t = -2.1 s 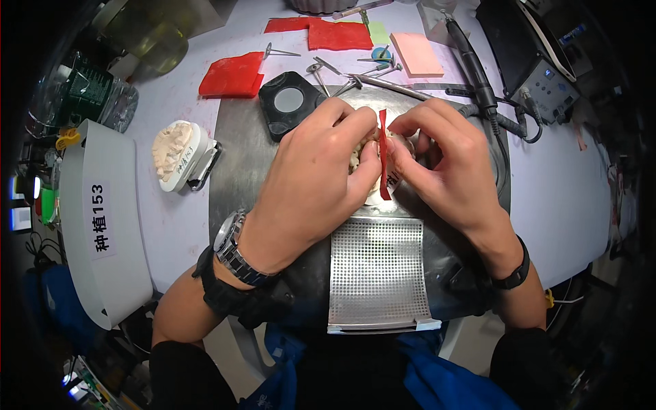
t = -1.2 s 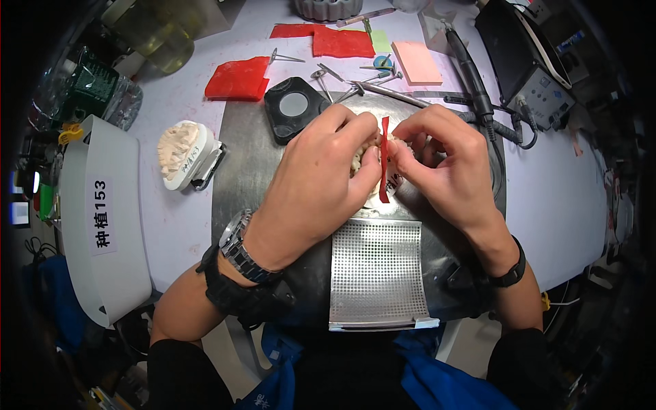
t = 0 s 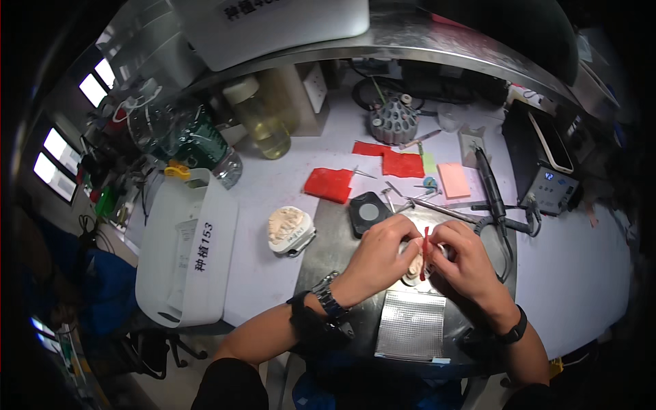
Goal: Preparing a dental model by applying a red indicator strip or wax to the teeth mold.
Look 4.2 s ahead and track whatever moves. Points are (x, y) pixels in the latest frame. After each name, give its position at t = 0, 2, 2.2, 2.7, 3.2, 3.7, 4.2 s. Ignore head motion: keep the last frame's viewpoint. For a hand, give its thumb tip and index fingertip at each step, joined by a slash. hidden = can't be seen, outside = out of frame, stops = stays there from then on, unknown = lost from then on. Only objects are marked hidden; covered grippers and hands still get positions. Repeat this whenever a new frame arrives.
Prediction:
red articulating paper strip: (424, 253) (408, 247) (408, 247) (410, 245) (408, 243) (410, 245) (422, 254)
black dental rotary handpiece: (490, 184) (475, 224) (463, 235) (461, 233) (462, 229) (463, 233) (464, 236)
left hand: (419, 242)/(415, 238) (402, 237)/(403, 234) (397, 240)/(399, 235) (398, 236)/(400, 232) (396, 233)/(399, 230) (400, 235)/(403, 231) (398, 222)/(400, 218)
right hand: (431, 249)/(437, 245) (452, 231)/(457, 202) (439, 239)/(447, 211) (439, 237)/(446, 210) (438, 234)/(446, 211) (437, 236)/(444, 211) (437, 241)/(447, 216)

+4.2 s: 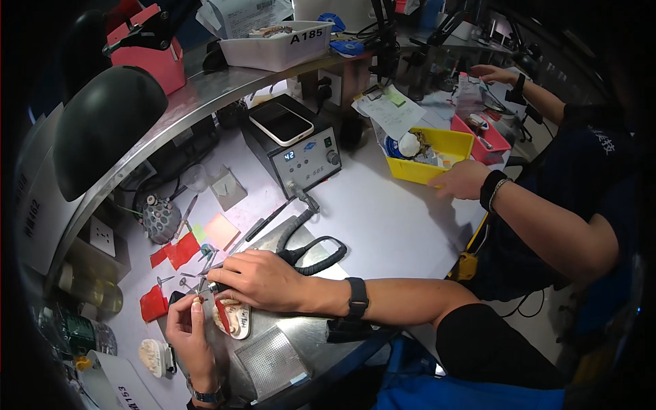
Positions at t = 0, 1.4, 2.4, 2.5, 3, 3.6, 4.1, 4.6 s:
black dental rotary handpiece: (246, 273) (249, 294) (251, 285) (251, 285) (248, 287) stops
left hand: (196, 304)/(197, 299) (208, 320)/(201, 311) (204, 322)/(196, 309) (204, 321)/(196, 309) (202, 321)/(194, 310) stops
right hand: (226, 296)/(214, 275) (233, 316)/(216, 300) (221, 316)/(219, 290) stops

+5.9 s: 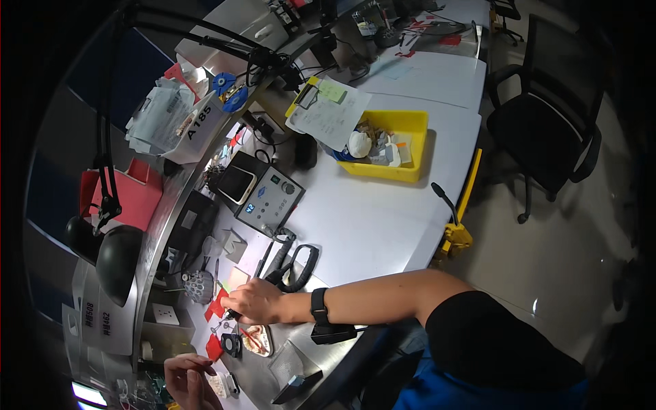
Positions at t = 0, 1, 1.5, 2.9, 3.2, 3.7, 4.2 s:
black dental rotary handpiece: (249, 297) (251, 287) (250, 280) (259, 266) (262, 262) (257, 271) (253, 267)
yellow bin with clipped paperwork: (379, 146) (393, 156) (366, 152) outside outside stops
left hand: (195, 368)/(196, 357) (411, 194)/(398, 188) (379, 197)/(362, 191) outside outside outside outside
right hand: (240, 316)/(232, 305) (242, 300)/(232, 289) (247, 289)/(236, 280) (252, 270)/(247, 264) (256, 267)/(251, 262) (252, 276)/(247, 271) (244, 280)/(242, 269)

